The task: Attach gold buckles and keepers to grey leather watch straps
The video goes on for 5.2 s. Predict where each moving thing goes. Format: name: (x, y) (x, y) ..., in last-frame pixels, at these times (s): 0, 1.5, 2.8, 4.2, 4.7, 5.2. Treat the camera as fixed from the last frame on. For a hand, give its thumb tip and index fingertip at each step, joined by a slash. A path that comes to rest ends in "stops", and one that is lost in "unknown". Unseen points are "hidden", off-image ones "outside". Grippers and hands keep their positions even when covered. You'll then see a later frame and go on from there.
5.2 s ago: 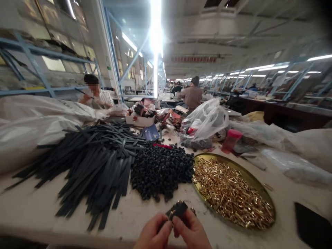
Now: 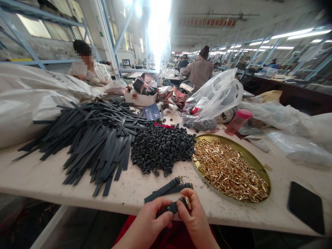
grey leather watch strap: (170, 208) (178, 238) hidden hidden hidden hidden
grey leather watch strap: hidden hidden (169, 184) (165, 183) (173, 206) (174, 190)
left hand: (172, 216)/(176, 208) outside (137, 193)/(147, 181) (165, 185)/(165, 193) (174, 207)/(173, 220) (171, 194)/(173, 195)
right hand: (178, 201)/(179, 200) (182, 245)/(175, 240) (190, 187)/(188, 175) (174, 174)/(175, 178) (178, 205)/(176, 198) (190, 186)/(186, 185)

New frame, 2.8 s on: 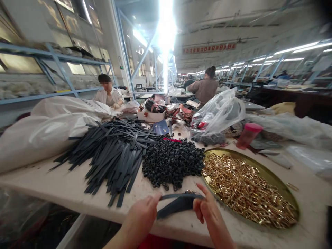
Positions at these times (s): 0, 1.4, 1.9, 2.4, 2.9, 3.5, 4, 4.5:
grey leather watch strap: (179, 196) (175, 194) (183, 218) (184, 202) (185, 189) (183, 205) (181, 214) (184, 207)
left hand: (150, 203)/(158, 193) (175, 196)/(176, 205) (184, 219)/(184, 232) (181, 205)/(184, 209) (188, 193)/(187, 201) (181, 211)/(184, 220) (180, 219)/(182, 227) (183, 213)/(182, 220)
right hand: (199, 200)/(197, 188) (183, 185)/(184, 190) (188, 216)/(186, 211) (199, 199)/(196, 198) (206, 180)/(207, 183) (191, 192)/(189, 190) (186, 206)/(187, 206) (185, 203)/(183, 206)

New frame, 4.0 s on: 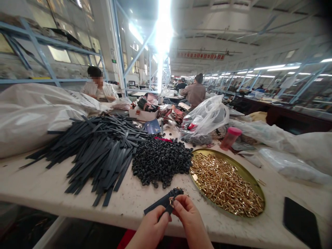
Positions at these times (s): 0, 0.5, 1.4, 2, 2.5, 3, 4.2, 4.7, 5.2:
grey leather watch strap: (169, 208) (173, 202) (176, 220) (171, 194) (167, 186) (172, 194) (167, 210) (172, 218) (176, 236)
gold buckle: (172, 202) (169, 205) (169, 218) hidden hidden hidden (180, 202) (179, 211) hidden
dark keeper loop: hidden hidden hidden hidden hidden (178, 189) (170, 210) (174, 217) hidden
left hand: (169, 213)/(170, 220) (171, 207)/(170, 214) (177, 226)/(169, 230) (172, 204)/(171, 202) (168, 184)/(167, 192) (173, 199)/(173, 206) (169, 213)/(171, 210) (173, 222)/(175, 217) (175, 242)/(176, 231)
right hand: (174, 200)/(175, 200) (174, 198)/(171, 201) (174, 221)/(177, 225) (182, 184)/(178, 189) (183, 174)/(181, 174) (179, 192)/(179, 193) (173, 202)/(176, 206) (176, 210)/(176, 215) (177, 234)/(175, 237)

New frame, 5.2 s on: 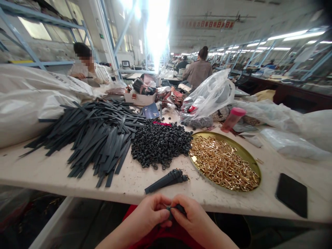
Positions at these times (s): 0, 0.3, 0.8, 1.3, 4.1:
grey leather watch strap: (173, 211) (170, 220) (171, 211) (175, 191) hidden
left hand: (172, 216)/(174, 206) (168, 228)/(176, 214) (169, 214)/(169, 222) (174, 189)/(171, 199) (162, 200)/(161, 202)
right hand: (174, 209)/(172, 212) (176, 213)/(172, 218) (177, 208)/(170, 205) (179, 187)/(173, 184) (166, 183)/(164, 189)

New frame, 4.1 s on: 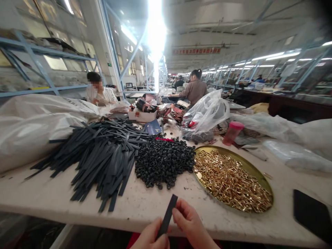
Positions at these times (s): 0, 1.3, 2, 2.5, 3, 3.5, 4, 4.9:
grey leather watch strap: (168, 216) (176, 230) (183, 217) (183, 205) (183, 195) (172, 197) (176, 216) (177, 213)
gold buckle: hidden hidden hidden hidden hidden (179, 204) (181, 207) (176, 220)
left hand: (171, 226)/(170, 228) (178, 225)/(186, 220) (182, 223)/(182, 218) unknown
right hand: (173, 205)/(172, 212) (183, 199)/(180, 200) (183, 215)/(182, 213) (204, 174)/(203, 177) (207, 175)/(202, 177) (174, 208)/(175, 200) (183, 206)/(183, 202) (179, 211)/(177, 216)

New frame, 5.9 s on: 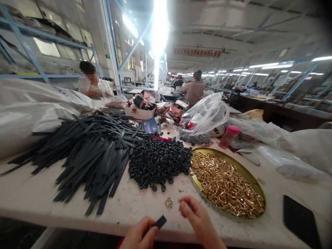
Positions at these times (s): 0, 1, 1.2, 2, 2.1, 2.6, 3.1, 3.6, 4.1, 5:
grey leather watch strap: (159, 223) (153, 199) (158, 196) (165, 230) (165, 231) (161, 232) (167, 237) outside outside (172, 241)
gold buckle: hidden hidden hidden (163, 227) (164, 230) (172, 227) (180, 225) (188, 243) (189, 248) (185, 243)
dark keeper loop: hidden hidden (164, 191) (170, 225) (168, 228) (169, 232) (170, 236) hidden hidden hidden
left hand: (157, 223)/(154, 232) (153, 200)/(151, 210) (158, 200)/(157, 209) (165, 236)/(166, 224) (163, 234)/(164, 223) (164, 231)/(159, 232) (171, 242)/(167, 241) outside outside (170, 240)/outside
right hand: (180, 207)/(177, 208) (165, 187)/(163, 190) (165, 189)/(166, 195) (170, 228)/(167, 225) (177, 221)/(168, 226) (170, 227)/(165, 227) (174, 225)/(177, 231) (181, 243)/(178, 248) (181, 243)/(178, 245) (176, 235)/(172, 236)

